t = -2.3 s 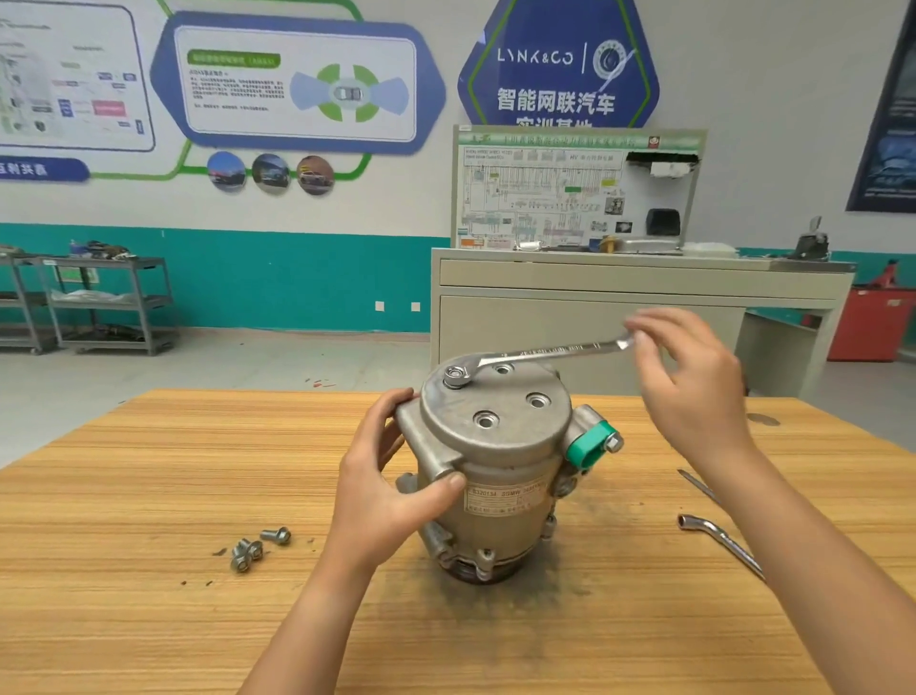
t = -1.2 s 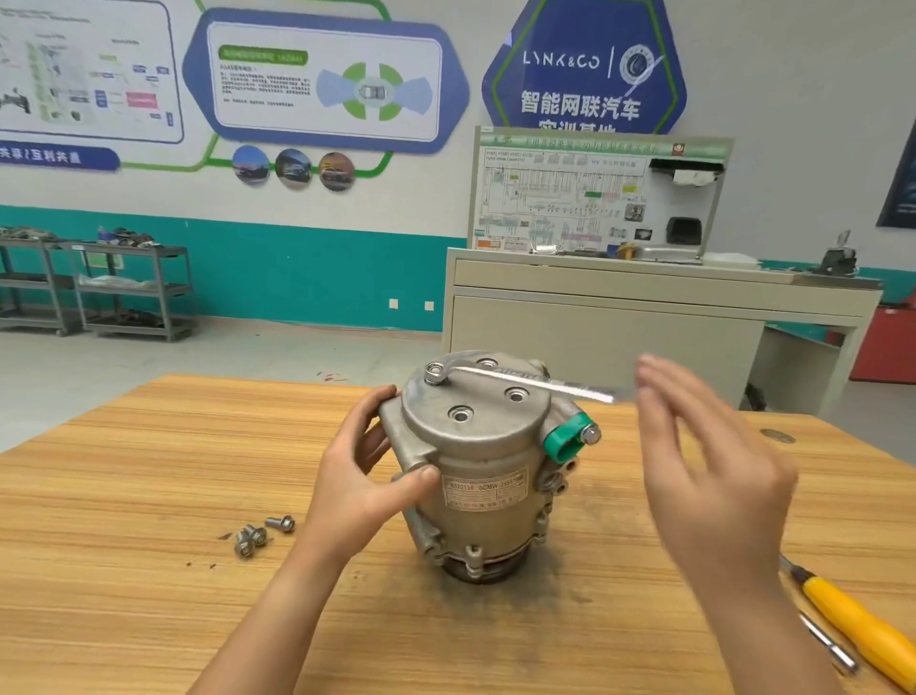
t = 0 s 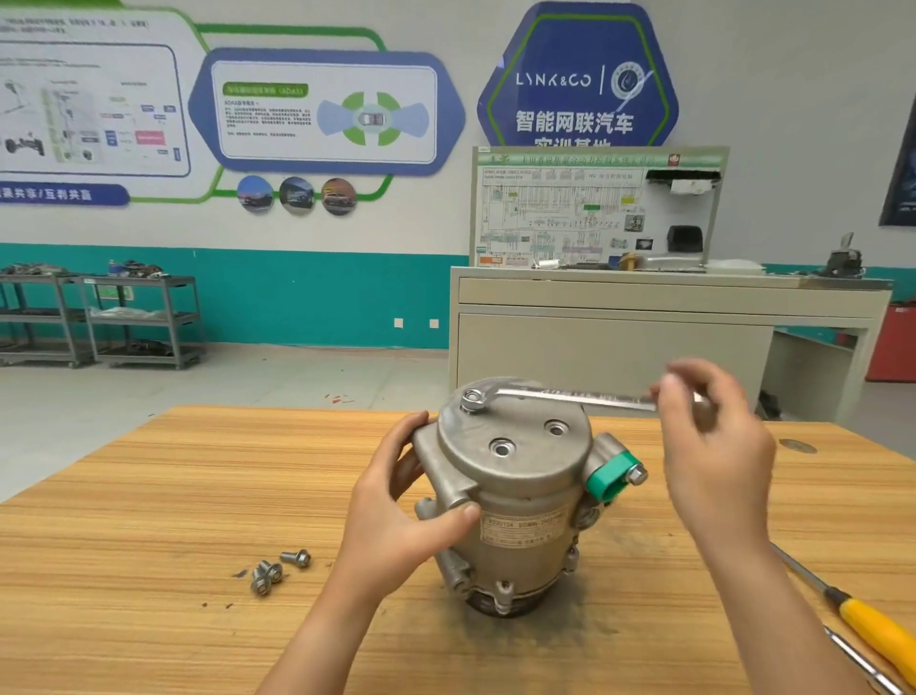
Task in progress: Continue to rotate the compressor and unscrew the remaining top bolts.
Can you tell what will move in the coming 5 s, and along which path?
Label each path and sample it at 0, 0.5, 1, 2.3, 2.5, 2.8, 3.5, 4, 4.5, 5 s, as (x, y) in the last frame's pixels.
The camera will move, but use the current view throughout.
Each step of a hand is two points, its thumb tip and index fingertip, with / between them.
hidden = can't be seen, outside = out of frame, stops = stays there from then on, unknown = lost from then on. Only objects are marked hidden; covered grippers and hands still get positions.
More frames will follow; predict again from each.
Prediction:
silver metal compressor: (514, 497) (521, 503) (492, 495) (510, 496) (504, 494) (502, 510) (516, 499) (501, 496) (487, 494) (512, 511)
silver offset ring wrench: (590, 398) (561, 420) (522, 450) (580, 384) (518, 346) (530, 349) (558, 355) (372, 410) (564, 384) (561, 415)
short silver flange bolt: (472, 400) (482, 402) (448, 402) (467, 400) (461, 401) (467, 399) (484, 396) (473, 400) (451, 397) (454, 398)
left hand: (480, 520)/(438, 418) (501, 514)/(465, 413) (458, 511)/(424, 423) (478, 519)/(438, 421) (476, 524)/(434, 423) (479, 520)/(452, 424) (481, 517)/(447, 418) unknown
right hand: (655, 371)/(649, 362) (415, 304)/(408, 310) (533, 470)/(503, 453) (649, 356)/(636, 377) (550, 301)/(557, 304) (327, 343)/(353, 313) (619, 309)/(616, 316) (184, 450)/(233, 427) (642, 360)/(634, 339) (308, 319)/(314, 325)

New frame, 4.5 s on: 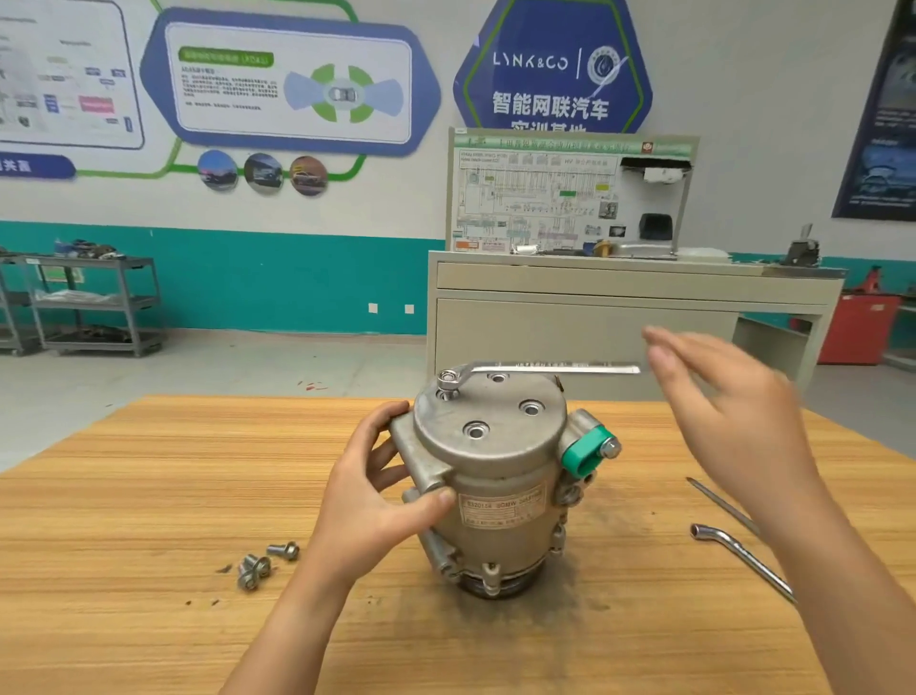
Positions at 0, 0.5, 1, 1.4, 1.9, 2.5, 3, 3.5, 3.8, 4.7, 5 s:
silver metal compressor: (491, 480) (512, 497) (500, 478) (507, 478) (516, 496) (505, 480) (500, 480) (512, 481) stops
silver offset ring wrench: (565, 368) (567, 399) (570, 440) (531, 337) (391, 340) (561, 439) (576, 402) (591, 405) (629, 376) (608, 418) (618, 424)
short silver flange bolt: (448, 383) (455, 383) (465, 384) (466, 382) (466, 382) (467, 383) (463, 382) (477, 380) (479, 379) (189, 571) (197, 575)
left hand: (457, 506)/(418, 407) (490, 503)/(467, 423) (464, 506)/(429, 408) (474, 509)/(439, 408) (481, 503)/(452, 414) (467, 504)/(435, 408) (465, 501)/(430, 404) (497, 393)/(466, 326) (481, 387)/(481, 347) (188, 562)/(185, 554) (219, 584)/(219, 576)
right hand: (645, 343)/(635, 323) (295, 301)/(300, 308) (631, 442)/(612, 402) (564, 301)/(569, 317) (360, 333)/(331, 288) (594, 457)/(587, 439) (606, 416)/(585, 411) (580, 411)/(549, 378) (631, 398)/(626, 409) (586, 432)/(577, 455) (597, 436)/(590, 473)

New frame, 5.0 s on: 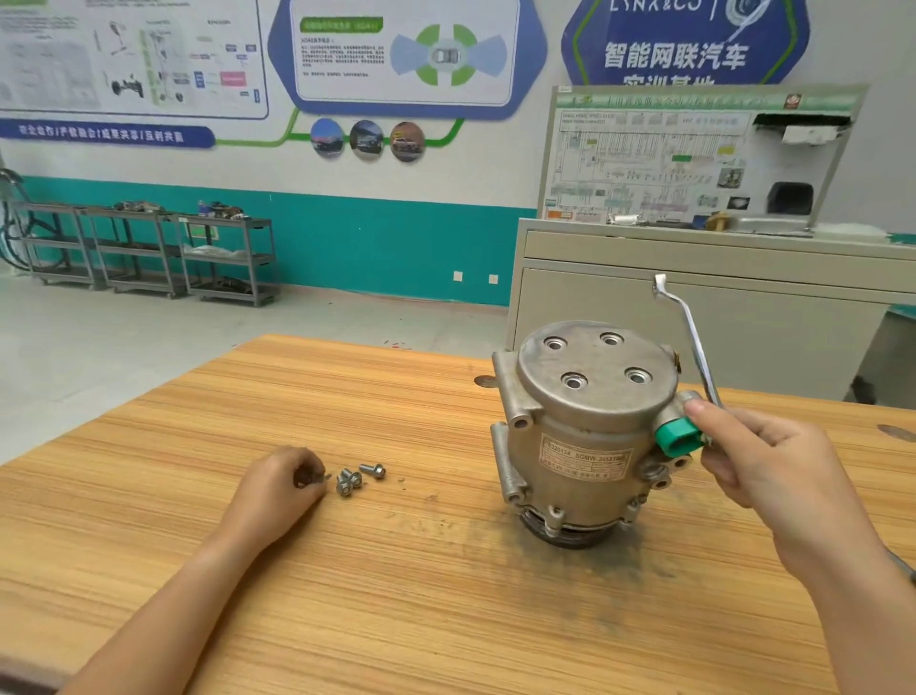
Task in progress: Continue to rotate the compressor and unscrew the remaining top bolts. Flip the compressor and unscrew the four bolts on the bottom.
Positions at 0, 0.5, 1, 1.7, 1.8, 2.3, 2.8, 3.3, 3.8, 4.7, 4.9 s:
silver metal compressor: (590, 433) (590, 433) (577, 432) (579, 435) (577, 433) (572, 430) (547, 423) (554, 421) (547, 428) (557, 449) (567, 450)
silver offset ring wrench: (708, 384) (691, 389) (666, 422) (817, 604) (825, 606) (841, 622) stops
short silver flange bolt: (308, 476) (329, 477) stops
left hand: (323, 487)/(324, 480) (500, 401)/(474, 347) (508, 360)/(519, 333) (507, 363)/(518, 335) (504, 364)/(514, 332) (505, 369)/(513, 338) (466, 336)/(500, 339) (487, 386)/(516, 393) (528, 409)/(524, 418) (526, 401)/(535, 398) (554, 379)/(528, 363)
right hand: (682, 398)/(670, 432) (670, 397)/(658, 428) (716, 449)/(673, 438) (826, 581)/(837, 591) (783, 547)/(798, 525) (595, 460)/(655, 340) (615, 437)/(623, 378) (613, 434)/(641, 391) (594, 456)/(581, 419) (549, 409)/(596, 308) (561, 384)/(584, 330)

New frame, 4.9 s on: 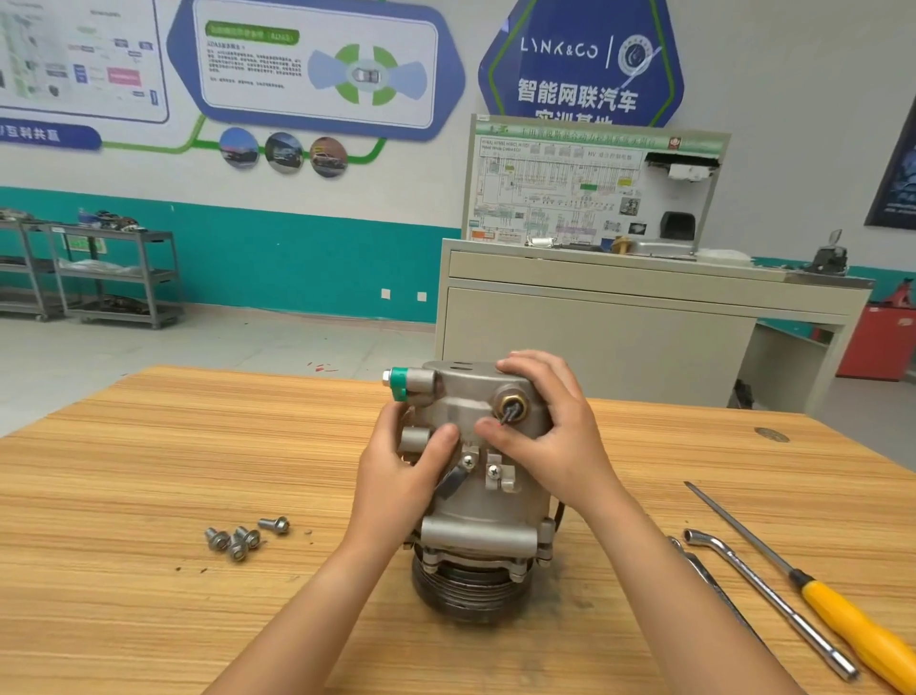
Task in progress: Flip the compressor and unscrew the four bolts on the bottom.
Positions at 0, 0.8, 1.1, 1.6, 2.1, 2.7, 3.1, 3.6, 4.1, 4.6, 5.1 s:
silver metal compressor: (479, 490) (495, 440) (489, 439) (476, 447) (478, 444) (479, 445) (477, 444) (480, 450) (473, 466) (463, 513) (487, 463)
left hand: (464, 416)/(439, 398) (453, 361)/(465, 405) (455, 355)/(465, 395) (466, 363)/(452, 394) (428, 394)/(444, 419) (419, 441)/(436, 437) (424, 432)/(451, 442) (420, 437)/(426, 479) (421, 442)/(431, 483) (386, 495)/(390, 534) (436, 398)/(423, 461)
right hand: (469, 423)/(491, 364) (480, 356)/(498, 343) (481, 349)/(495, 344) (490, 356)/(501, 365) (528, 385)/(532, 378) (512, 471)/(530, 469) (514, 465)/(538, 467) (532, 441)/(549, 483) (529, 447)/(556, 501) (546, 451)/(600, 524) (548, 386)/(537, 431)

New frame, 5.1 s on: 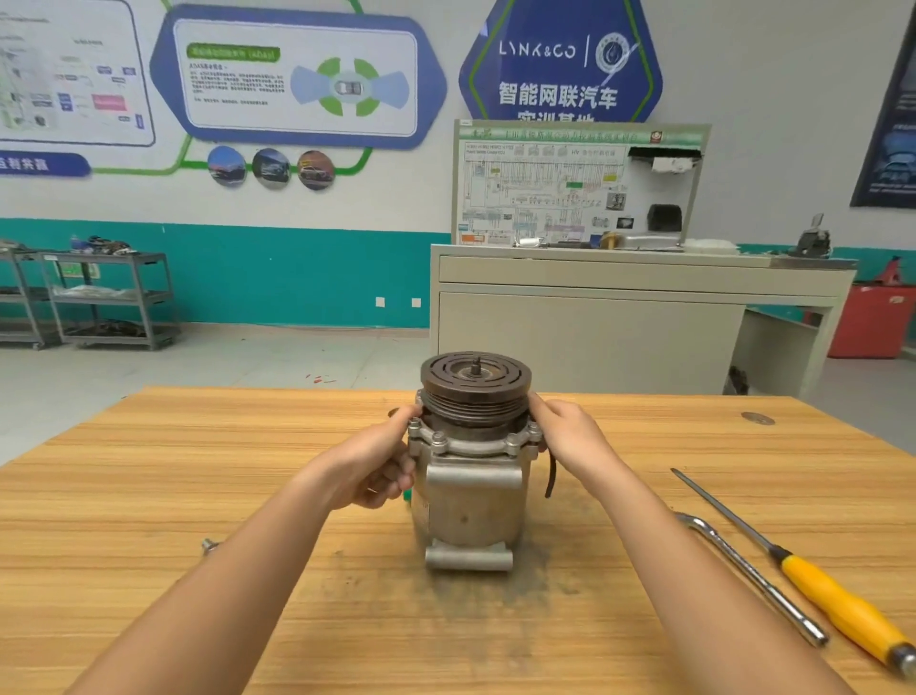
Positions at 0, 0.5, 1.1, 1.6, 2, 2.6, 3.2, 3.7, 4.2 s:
silver metal compressor: (472, 461) (472, 461) (469, 482) stops
silver offset ring wrench: (724, 598) (724, 598) (724, 598) (716, 598) (686, 571) (654, 524) (647, 488) (616, 418) (666, 368)
left hand: (420, 401)/(408, 463) (422, 390)/(439, 402) (404, 416)/(425, 423) (406, 418)/(418, 427) (404, 411)/(433, 415) (434, 475)/(402, 420) (472, 485)/(406, 413) (473, 488)/(414, 417) (471, 488)/(416, 418)
right hand: (527, 383)/(520, 427) (529, 389)/(514, 418) (532, 401)/(504, 420) (693, 577)/(720, 591) (671, 558)/(657, 566) (605, 509)/(566, 443) (630, 481)/(543, 410) (634, 419)/(592, 408) (624, 377)/(619, 353)

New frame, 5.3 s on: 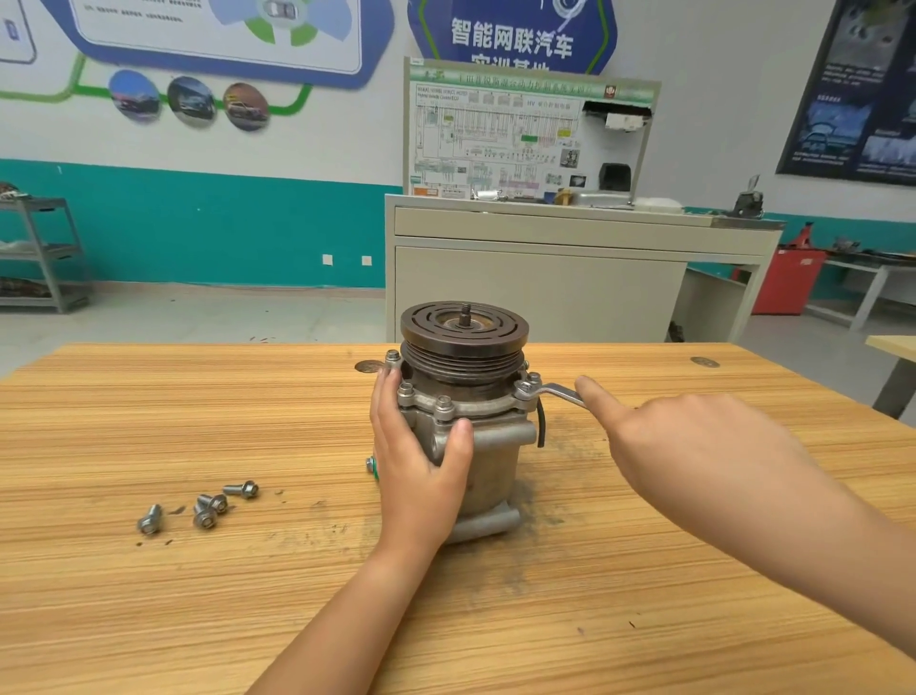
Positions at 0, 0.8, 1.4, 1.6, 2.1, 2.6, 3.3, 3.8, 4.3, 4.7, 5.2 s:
silver offset ring wrench: (627, 414) (570, 339) (643, 420) (646, 419) (613, 367) (603, 339) (651, 413) (622, 355) (620, 330) (647, 416) (646, 423)
right hand: (638, 414)/(561, 343) (567, 338)/(561, 331) (621, 410)/(573, 350) (637, 418)/(559, 341) (618, 356)/(551, 333) (581, 330)/(573, 304) (629, 408)/(552, 338) (614, 347)/(550, 330) (584, 325)/(586, 304) (603, 405)/(558, 348) (615, 423)/(550, 352)

